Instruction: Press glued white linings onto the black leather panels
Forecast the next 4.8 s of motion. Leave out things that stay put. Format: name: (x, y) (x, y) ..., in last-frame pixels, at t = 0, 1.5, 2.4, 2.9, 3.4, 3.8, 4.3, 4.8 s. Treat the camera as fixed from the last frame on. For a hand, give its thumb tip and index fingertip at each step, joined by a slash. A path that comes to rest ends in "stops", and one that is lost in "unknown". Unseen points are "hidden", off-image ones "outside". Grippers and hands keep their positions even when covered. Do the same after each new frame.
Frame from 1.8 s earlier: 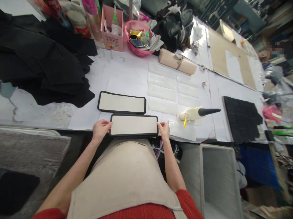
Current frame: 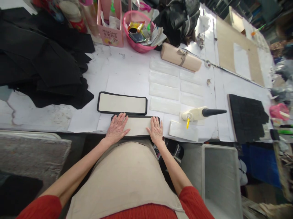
white lining sheet: (136, 126) (135, 126) (122, 103) stops
black leather panel: (136, 127) (135, 127) (122, 103) stops
left hand: (128, 128)/(128, 116) (115, 130)/(113, 124) (101, 100)/(98, 98) (113, 100)/(111, 98) (131, 108)/(128, 107) stops
right hand: (146, 127)/(150, 118) (158, 130)/(159, 124) (145, 105)/(146, 102) (150, 103)/(149, 101) (159, 79)/(157, 81) (153, 64)/(151, 65) (152, 63)/(150, 64) (154, 59)/(152, 60)

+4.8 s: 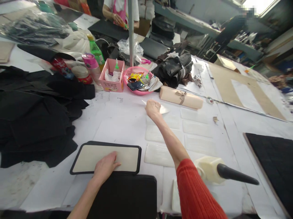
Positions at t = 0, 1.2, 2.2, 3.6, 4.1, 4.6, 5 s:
white lining sheet: (159, 108) outside (119, 202) (117, 200) (118, 200) (119, 198) (119, 196)
left hand: (118, 162)/(115, 162) (84, 214)/(92, 202) outside (78, 215)/(77, 217) (79, 214)/(76, 218) (81, 211)/(76, 216) (82, 209)/(78, 212)

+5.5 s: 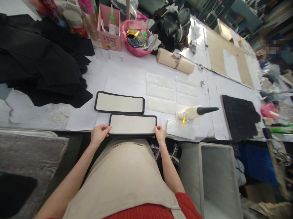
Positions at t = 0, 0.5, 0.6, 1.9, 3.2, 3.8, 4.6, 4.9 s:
left hand: (112, 126)/(109, 130) (112, 127)/(109, 130) (112, 127)/(109, 130) (112, 126)/(109, 130) (128, 125)/(127, 114) (128, 125)/(127, 114) (126, 126)/(125, 113) (126, 125)/(124, 113)
right hand: (156, 128)/(155, 128) (156, 128)/(155, 129) (156, 128)/(155, 129) (157, 124)/(159, 124) (154, 127)/(154, 122) (135, 125)/(138, 116) (148, 124)/(153, 116) (148, 124)/(152, 116)

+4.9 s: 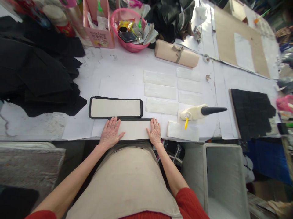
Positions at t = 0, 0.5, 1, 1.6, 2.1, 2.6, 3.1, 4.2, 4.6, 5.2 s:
white lining sheet: (131, 130) (131, 130) (131, 130) (131, 131) (131, 131) (129, 131) (116, 107) stops
black leather panel: (131, 131) (131, 131) (131, 131) (131, 131) (131, 131) (130, 131) (116, 107) stops
left hand: (123, 132)/(120, 119) (118, 130)/(112, 119) (118, 131)/(112, 119) (107, 135)/(105, 131) (107, 134)/(106, 132) (105, 133)/(101, 133) (90, 107)/(86, 106) (117, 108)/(115, 110) (122, 110)/(118, 110) (122, 110)/(118, 111)
right hand: (147, 128)/(151, 120) (151, 127)/(154, 120) (153, 128)/(154, 120) (156, 132)/(155, 128) (156, 129)/(157, 129) (153, 128)/(156, 128) (141, 106)/(143, 105) (157, 98)/(155, 98) (177, 85)/(175, 86) (175, 82)/(175, 82)

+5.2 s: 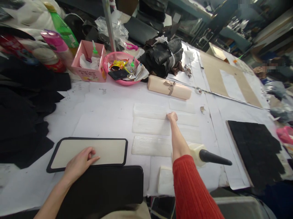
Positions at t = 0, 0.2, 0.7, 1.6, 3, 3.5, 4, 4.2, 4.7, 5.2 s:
white lining sheet: (151, 111) (152, 111) (159, 129) outside (101, 215) (98, 201) (100, 195) (100, 195) (103, 192) (103, 191)
left hand: (99, 155)/(93, 155) (98, 156)/(93, 156) (96, 159)/(93, 160) (119, 195)/(119, 188) outside outside (56, 216)/(53, 214) (58, 214)/(54, 212) (62, 207)/(59, 207) (63, 202)/(61, 203)
right hand: (168, 115)/(168, 115) (168, 111)/(168, 112) (188, 137)/(189, 133) outside (150, 210)/(153, 202) (140, 186)/(140, 185) (141, 181)/(140, 180) stops

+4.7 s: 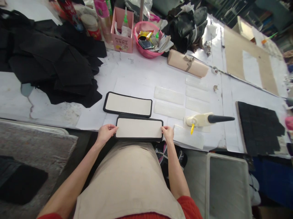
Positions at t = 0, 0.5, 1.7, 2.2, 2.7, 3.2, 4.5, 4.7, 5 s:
left hand: (120, 128)/(116, 129) (119, 126)/(116, 129) (118, 126)/(116, 129) (116, 124)/(112, 128) (137, 130)/(140, 120) (131, 130)/(128, 117) (116, 131)/(115, 129) (118, 132)/(115, 129) (118, 129)/(114, 130)
right hand: (162, 128)/(161, 129) (162, 128)/(161, 129) (162, 128)/(161, 129) (164, 126)/(165, 129) (136, 126)/(138, 118) (151, 127)/(159, 120) (128, 139)/(129, 125) stops

